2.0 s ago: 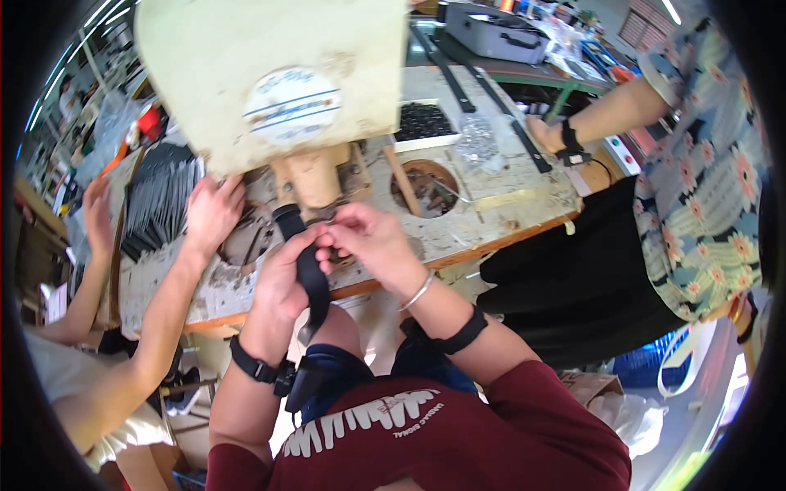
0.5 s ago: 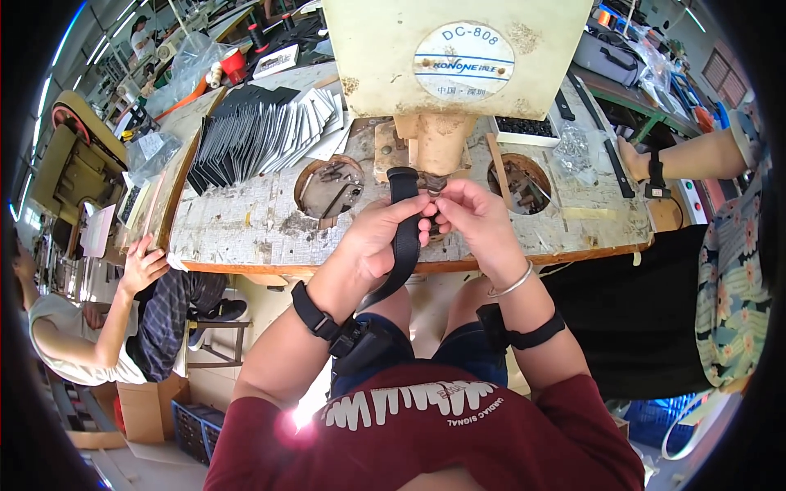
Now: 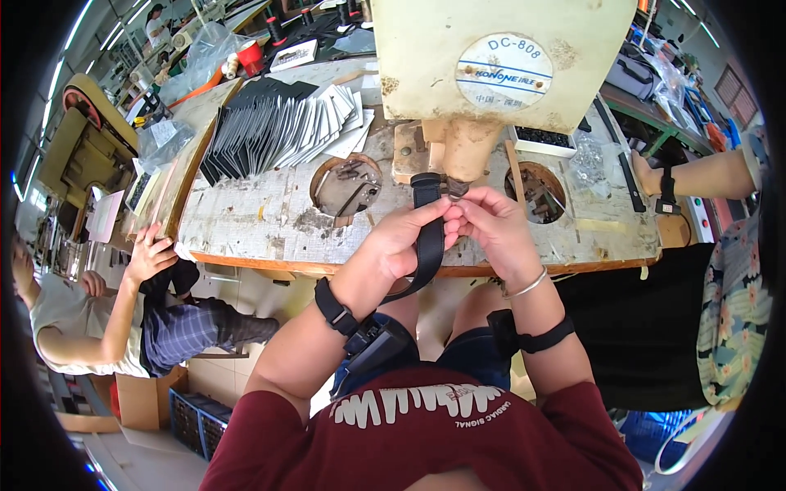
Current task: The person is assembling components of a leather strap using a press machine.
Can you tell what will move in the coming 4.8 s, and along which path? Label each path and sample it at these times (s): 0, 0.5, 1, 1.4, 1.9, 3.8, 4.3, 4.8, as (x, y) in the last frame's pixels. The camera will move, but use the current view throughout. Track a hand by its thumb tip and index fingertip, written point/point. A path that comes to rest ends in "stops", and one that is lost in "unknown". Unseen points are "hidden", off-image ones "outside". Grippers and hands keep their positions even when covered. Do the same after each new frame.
black leather strap: (429, 231) (440, 285) (457, 275) (458, 277) (452, 230) (451, 231) (449, 226) (448, 221)
left hand: (441, 198)/(452, 207) (466, 279)/(473, 282) (453, 280)/(463, 275) (454, 278)/(461, 273) (447, 237)/(436, 215) (449, 248)/(439, 211) (450, 251)/(440, 214) (448, 246)/(429, 204)
right hand: (464, 204)/(457, 197) (466, 251)/(460, 243) (471, 245)/(464, 236) (478, 244)/(469, 234) (455, 188)/(452, 188) (443, 201)/(442, 188) (450, 204)/(448, 198) (453, 202)/(452, 193)

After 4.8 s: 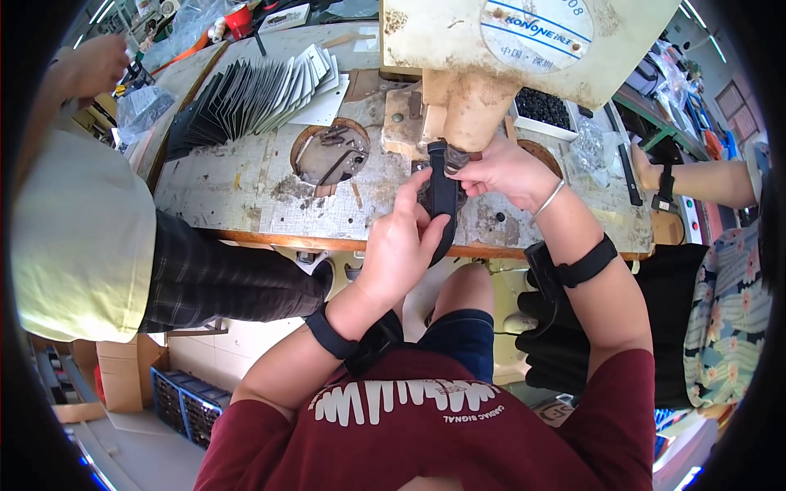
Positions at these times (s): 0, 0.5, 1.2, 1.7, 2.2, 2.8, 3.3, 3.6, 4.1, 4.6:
black leather strap: (442, 194) (443, 199) (445, 204) (464, 270) (456, 309) (454, 305) (448, 268) (445, 278) (435, 279) (436, 293)
left hand: (441, 222)/(422, 175) (440, 229)/(435, 184) (439, 206)/(425, 186) (437, 264)/(436, 262) (435, 317)/(436, 303) (438, 314)/(446, 311) (447, 273)/(450, 265) (449, 282)/(455, 269) (443, 278)/(444, 272) (435, 294)/(435, 291)
right hand: (449, 174)/(447, 165) (447, 180)/(445, 169) (454, 189)/(456, 168) (468, 272)/(481, 265) (478, 301)/(481, 300) (482, 307)/(484, 301) (471, 256)/(466, 254) (472, 258)/(464, 260) (450, 276)/(453, 264) (567, 173)/(568, 165)

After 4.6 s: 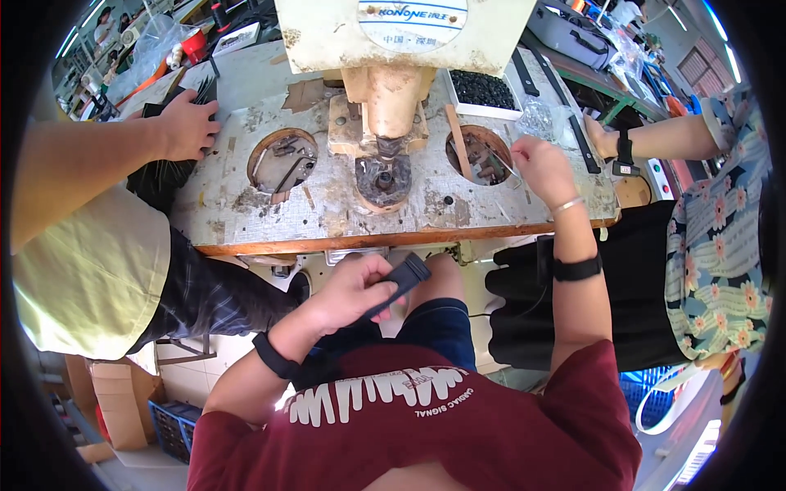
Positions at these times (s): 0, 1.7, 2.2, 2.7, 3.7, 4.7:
black leather strap: (395, 282) (393, 258) (364, 244) (365, 241) (391, 199) (387, 191)
thin metal awl: (502, 162) (395, 285) (381, 286) (475, 139) (488, 164) hidden
left hand: (393, 283)/(394, 281) (377, 286)/(380, 274) (344, 258)/(344, 238) (355, 240)/(368, 234) (390, 198)/(382, 185) (390, 207)/(380, 184)
right hand: (514, 152)/(515, 145) (411, 307)/(393, 307) (411, 313)/(406, 303) (488, 150)/(487, 139) (386, 166)/(387, 159) (390, 170)/(392, 170)

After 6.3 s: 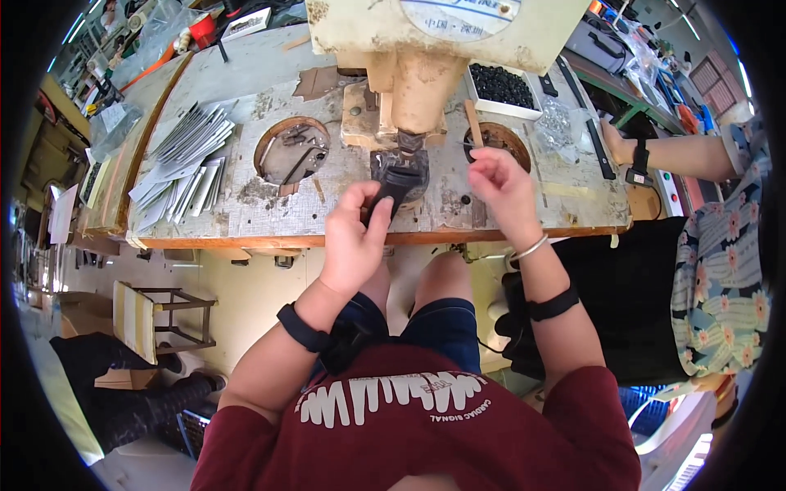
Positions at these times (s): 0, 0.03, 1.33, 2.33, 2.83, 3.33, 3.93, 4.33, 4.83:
black leather strap: (391, 194) (387, 193) (384, 229) (446, 278) (457, 291) (452, 276) (446, 282) (380, 331) (312, 356)
thin metal awl: hidden hidden hidden (427, 257) (478, 290) (447, 265) (491, 279) hidden hidden
left hand: (384, 204)/(382, 197) (382, 202)/(380, 195) (380, 236)/(382, 223) (427, 284)/(419, 260) (440, 316)/(449, 301) (430, 297)/(439, 279) (419, 302)/(422, 293) (222, 372)/(217, 368) (295, 372)/(301, 347)
right hand: (459, 182)/(463, 159) (468, 176)/(470, 157) (486, 232)/(472, 208) (448, 299)/(447, 281) (454, 300)/(449, 287) (449, 289)/(442, 280) (482, 270)/(482, 264) (556, 270)/(554, 272) (355, 362)/(341, 334)

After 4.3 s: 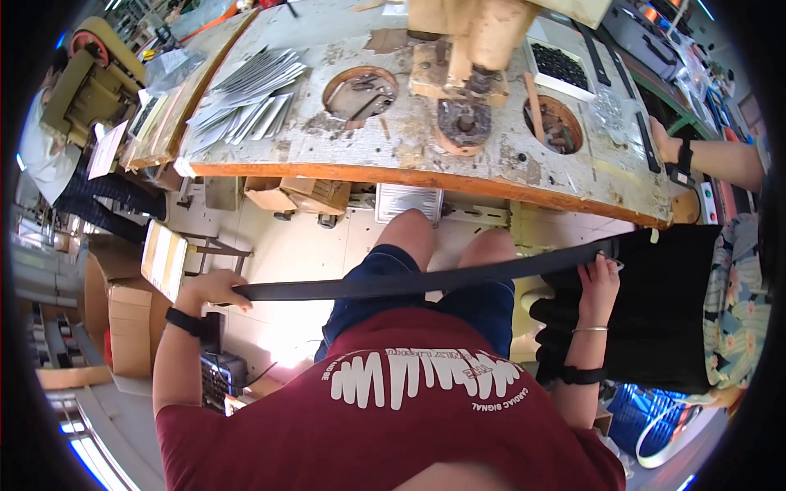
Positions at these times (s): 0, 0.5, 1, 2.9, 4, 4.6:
black leather strap: (424, 282) (356, 285) (450, 228) (417, 256) (474, 237) (475, 241)
left hand: (250, 307)/(245, 304) (335, 299)/(346, 275) (434, 197)/(440, 176) (263, 290)/(257, 276) (467, 235)/(470, 245) (465, 241)/(460, 251)
right hand: (600, 255)/(598, 257) (400, 298)/(391, 265) (455, 223)/(450, 212) (512, 285)/(508, 274) (485, 266)/(491, 244) (491, 280)/(498, 265)

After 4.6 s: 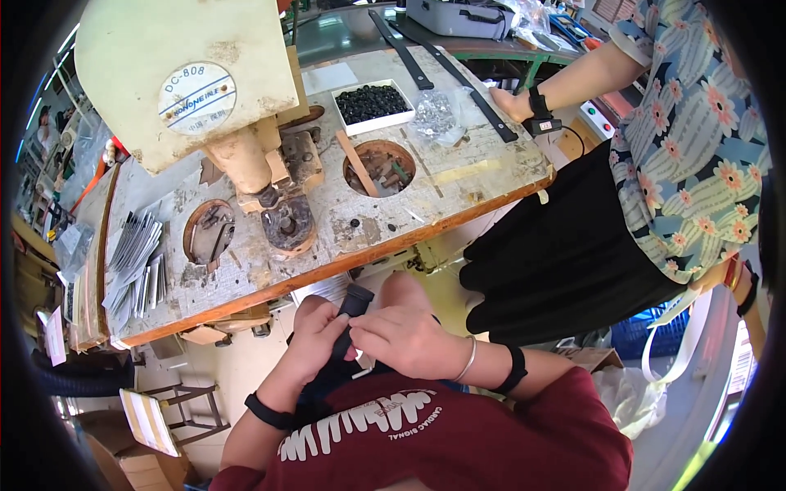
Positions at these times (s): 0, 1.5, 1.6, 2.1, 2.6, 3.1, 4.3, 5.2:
black leather strap: (349, 319) (358, 319) (355, 319) (353, 308) (326, 272) (310, 286) (296, 277) (329, 280)
left hand: (347, 318)/(348, 328) (357, 327)/(360, 318) (356, 327)/(359, 318) (352, 315)/(355, 310) (325, 272)/(328, 265) (307, 284)/(310, 277) (290, 287)/(286, 277) (329, 291)/(323, 277)
right hand: (372, 350)/(367, 337) (508, 141)/(515, 139) (502, 143)/(510, 139) (514, 129)/(521, 124) (331, 259)/(327, 236) (367, 220)/(366, 213) (309, 234)/(310, 228) (337, 280)/(342, 270)

